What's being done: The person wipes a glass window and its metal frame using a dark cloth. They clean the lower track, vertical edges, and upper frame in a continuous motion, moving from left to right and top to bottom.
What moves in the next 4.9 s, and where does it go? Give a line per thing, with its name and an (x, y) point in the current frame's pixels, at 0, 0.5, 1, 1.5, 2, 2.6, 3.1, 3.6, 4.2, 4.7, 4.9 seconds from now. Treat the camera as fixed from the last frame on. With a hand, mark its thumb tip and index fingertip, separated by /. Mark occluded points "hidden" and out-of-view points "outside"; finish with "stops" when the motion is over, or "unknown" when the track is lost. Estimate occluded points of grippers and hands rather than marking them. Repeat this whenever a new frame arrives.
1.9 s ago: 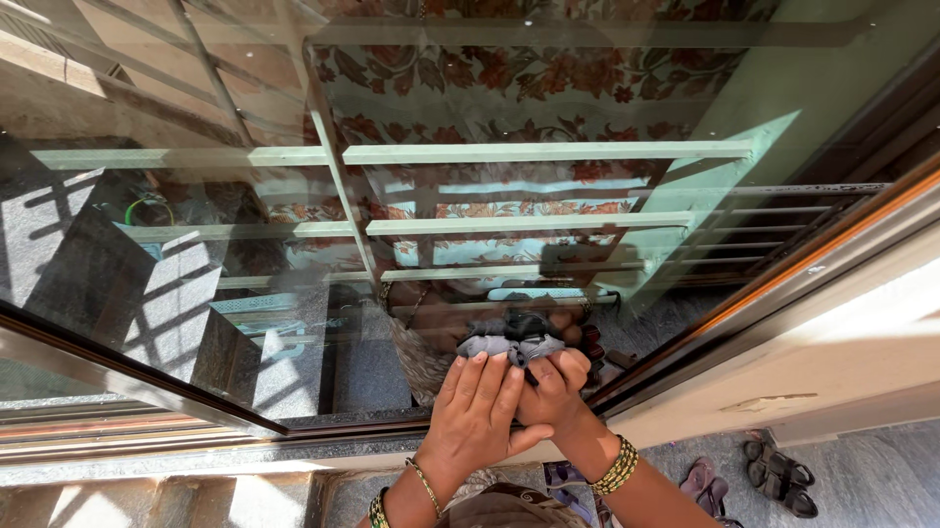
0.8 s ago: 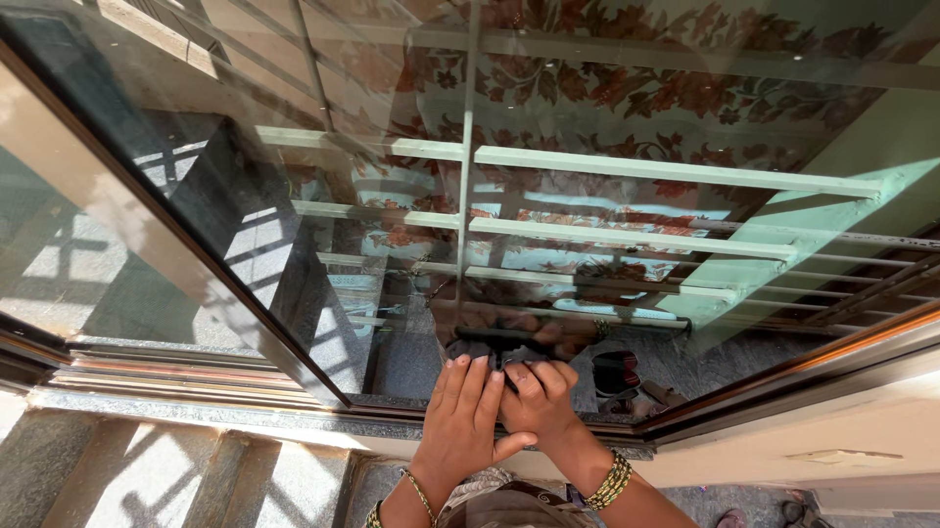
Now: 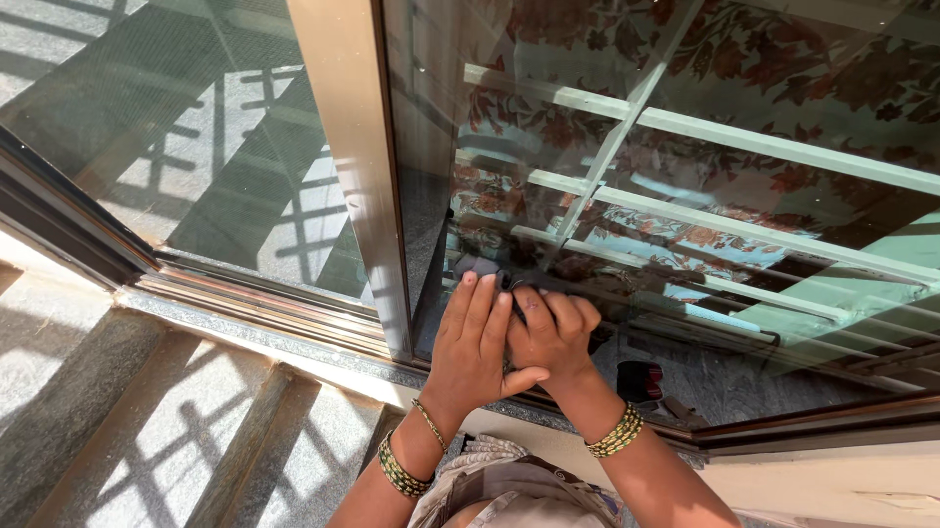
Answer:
dark grey cloth: (492, 279) (476, 188) (401, 229) (336, 227) (364, 300) (376, 349) (402, 376) (412, 386) (399, 396) (447, 400) (418, 396)
left hand: (552, 373)/(505, 290) (526, 315)/(470, 208) (455, 311)/(395, 246) (399, 299)/(301, 232) (410, 351)/(335, 299) (369, 376)/(350, 336) (404, 398)/(388, 374) (423, 420)/(398, 390) (402, 427)/(382, 398) (463, 439)/(436, 397) (442, 431)/(404, 395)
right hand: (504, 304)/(507, 298) (476, 226)/(488, 213) (408, 263)/(404, 248) (341, 261)/(327, 242) (373, 330)/(357, 319) (387, 368)/(372, 351) (424, 396)/(414, 383) (436, 413)/(420, 400) (421, 417)/(407, 404) (470, 418)/(453, 402) (448, 414)/(431, 396)

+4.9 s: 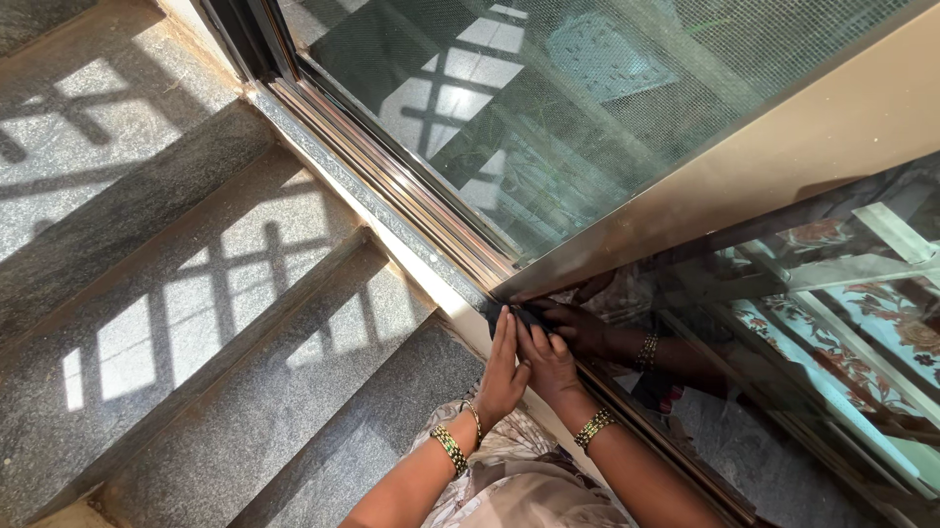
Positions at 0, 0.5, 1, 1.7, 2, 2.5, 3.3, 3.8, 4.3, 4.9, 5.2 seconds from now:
dark grey cloth: (510, 317) (519, 328) (529, 315) (574, 364) (564, 354) (534, 333) (542, 324) (590, 361) (576, 366) (572, 358) (609, 399)
left hand: (520, 362)/(506, 312) (519, 355)/(506, 320) (535, 347)/(518, 306) (570, 389)/(560, 348) (566, 386)/(551, 339) (546, 367)/(524, 329) (551, 353)/(528, 315) (597, 400)/(575, 355) (588, 396)/(563, 359) (583, 380)/(556, 347) (617, 421)/(591, 386)
right hand: (521, 346)/(517, 322) (532, 348)/(527, 326) (530, 350)/(527, 323) (577, 395)/(580, 364) (568, 389)/(565, 366) (545, 378)/(540, 353) (541, 365)/(541, 340) (589, 403)/(587, 380) (582, 406)/(580, 382) (581, 392)/(580, 378) (623, 445)/(617, 422)

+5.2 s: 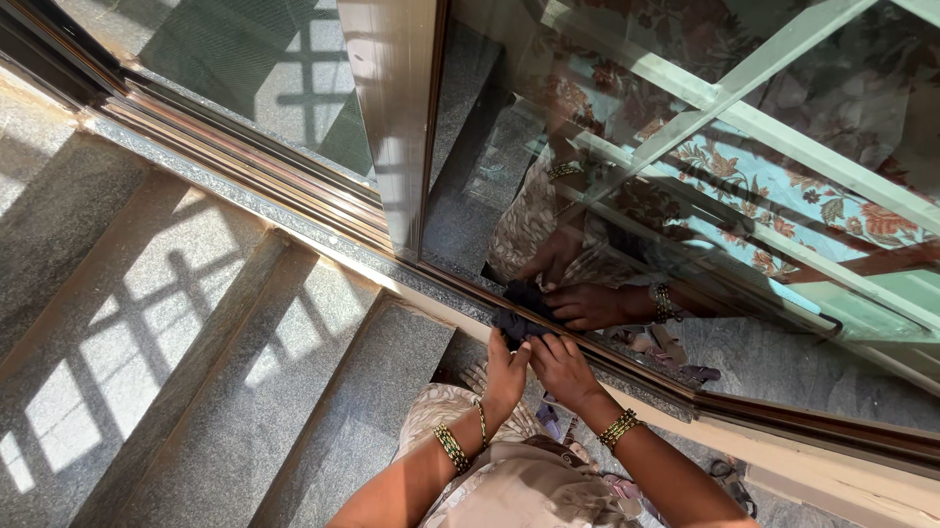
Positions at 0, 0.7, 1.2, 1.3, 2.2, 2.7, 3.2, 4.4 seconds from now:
dark grey cloth: (515, 327) (431, 297) (507, 328) (520, 334) (547, 339) (480, 302) (551, 340) (503, 328)
left hand: (524, 345)/(498, 320) (455, 327)/(428, 304) (510, 353)/(501, 327) (513, 350)/(509, 330) (533, 346)/(526, 340) (487, 315)/(481, 310) (554, 357)/(542, 340) (503, 341)/(488, 325)
right hand: (539, 364)/(529, 346) (453, 335)/(447, 315) (520, 357)/(519, 344) (532, 359)/(528, 345) (564, 368)/(553, 344) (502, 335)/(495, 307) (562, 371)/(559, 342) (503, 361)/(503, 343)

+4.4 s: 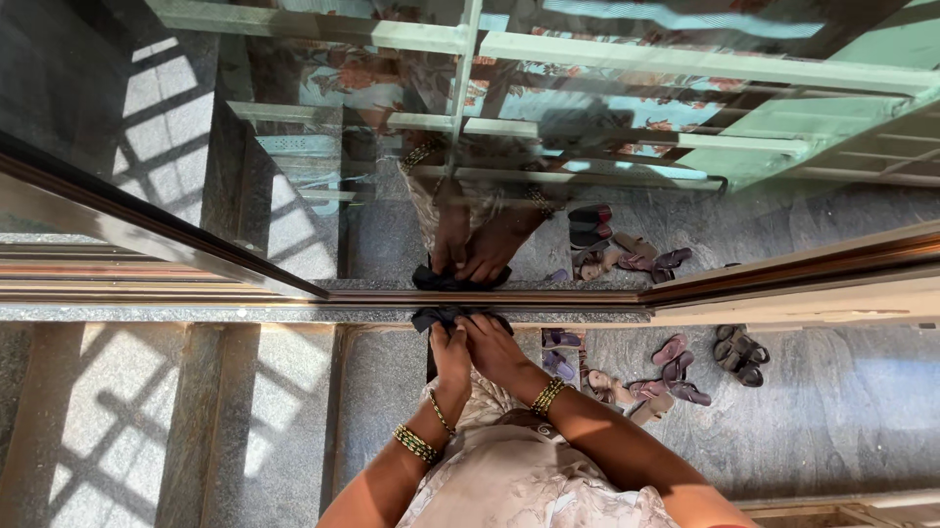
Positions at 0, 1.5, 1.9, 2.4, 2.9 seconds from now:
dark grey cloth: (455, 317) (468, 328) (421, 317) (464, 305) (423, 304)
left hand: (461, 329)/(444, 319) (445, 323)/(438, 322) (407, 315)/(405, 310) (434, 314)/(433, 307) (403, 316)/(410, 302)
right hand: (468, 349)/(461, 331) (495, 324)/(507, 311) (439, 314)/(451, 308) (490, 313)/(504, 314) (409, 337)/(402, 316)

